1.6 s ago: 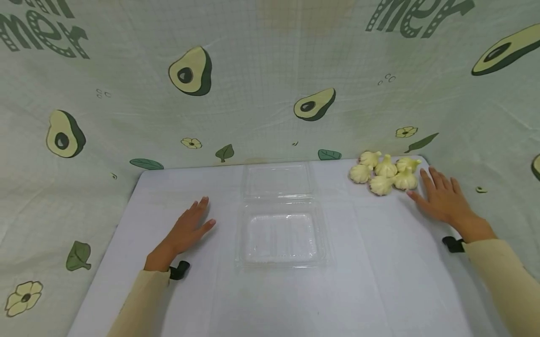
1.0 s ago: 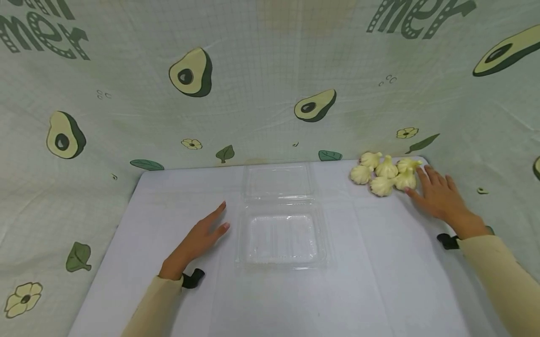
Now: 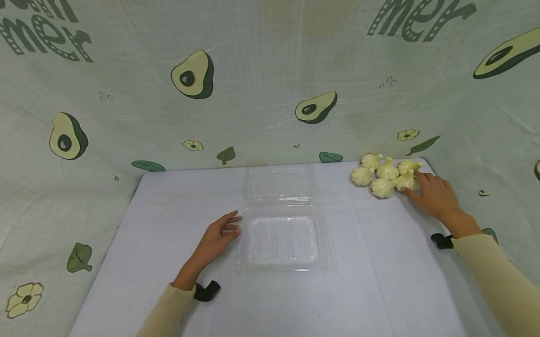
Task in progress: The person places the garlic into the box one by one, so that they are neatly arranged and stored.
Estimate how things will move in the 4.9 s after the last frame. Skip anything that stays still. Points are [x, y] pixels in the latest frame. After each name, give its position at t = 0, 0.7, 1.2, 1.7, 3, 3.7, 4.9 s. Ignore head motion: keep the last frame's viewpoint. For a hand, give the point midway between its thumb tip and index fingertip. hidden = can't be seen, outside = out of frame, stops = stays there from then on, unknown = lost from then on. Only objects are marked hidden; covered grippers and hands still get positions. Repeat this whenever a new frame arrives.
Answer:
white garlic bulb: [406, 183] [406, 183] [415, 184] [405, 180] [295, 210] [265, 220] [259, 229]
right hand: [416, 181] [415, 182] [426, 186] [416, 186] [296, 211] [264, 223] [258, 232]

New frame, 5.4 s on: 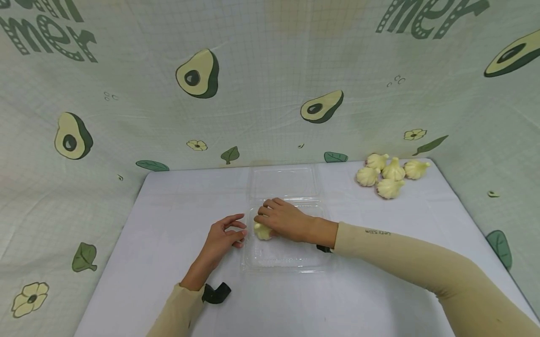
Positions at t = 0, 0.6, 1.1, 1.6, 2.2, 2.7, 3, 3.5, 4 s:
right hand: [263, 231] [268, 227] [301, 209] [362, 193] [393, 190] [404, 186] [405, 187] [402, 189] [394, 191]

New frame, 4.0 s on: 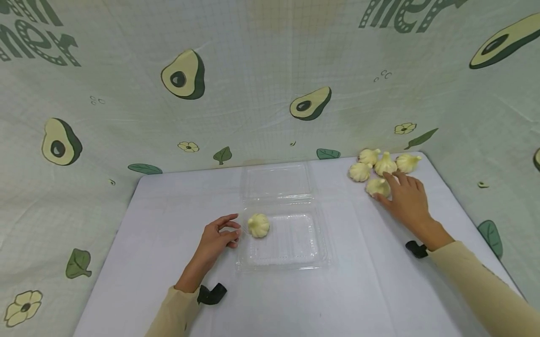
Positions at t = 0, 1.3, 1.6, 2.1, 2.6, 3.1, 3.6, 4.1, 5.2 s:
white garlic bulb: [377, 188] [352, 192] [335, 196] [310, 205] [294, 213] [281, 221] stops
right hand: [386, 186] [358, 195] [339, 199] [312, 210] [296, 218] [282, 226] [280, 227] [281, 230] [286, 225]

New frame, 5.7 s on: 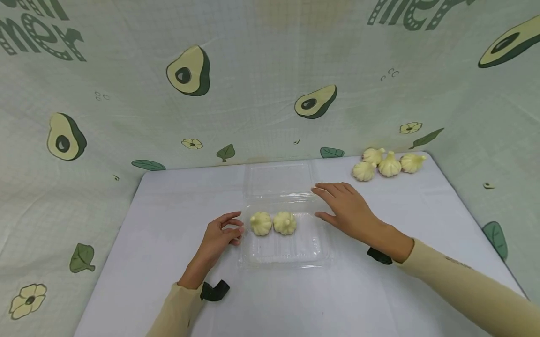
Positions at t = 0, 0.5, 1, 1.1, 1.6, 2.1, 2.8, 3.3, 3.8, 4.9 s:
white garlic bulb: [364, 170] [364, 170] [364, 170] [365, 170] [363, 172] [363, 171] [357, 175] [355, 176] [354, 178] [324, 209]
right hand: [317, 204] [357, 189] [371, 179] [372, 178] [377, 172] [374, 169] [365, 174] [360, 176] [360, 179] [326, 213]

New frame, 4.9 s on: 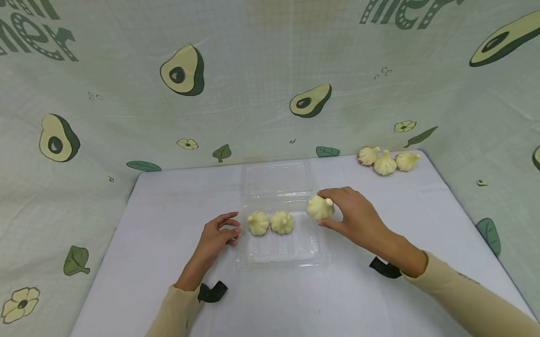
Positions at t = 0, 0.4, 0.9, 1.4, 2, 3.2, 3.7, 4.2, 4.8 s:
white garlic bulb: [320, 208] [310, 216] [303, 219] stops
right hand: [322, 212] [312, 221] [306, 224] [305, 226] [305, 227] [308, 222] [328, 211] [359, 193] [384, 174]

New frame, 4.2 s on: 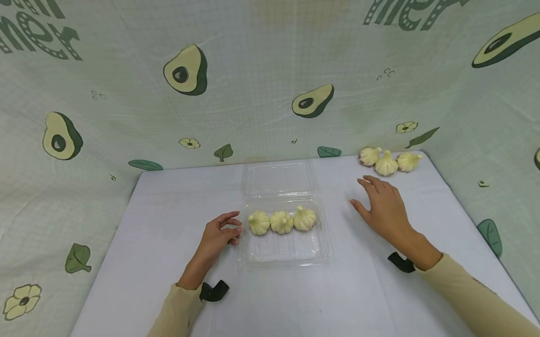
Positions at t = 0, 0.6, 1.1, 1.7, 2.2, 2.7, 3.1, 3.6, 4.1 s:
white garlic bulb: [386, 165] [386, 165] [386, 165] [383, 164] [382, 166] [380, 168] [378, 172] [372, 174] [350, 186]
right hand: [360, 193] [385, 175] [392, 166] [392, 163] [390, 166] [390, 169] [388, 172] [380, 178] [358, 190]

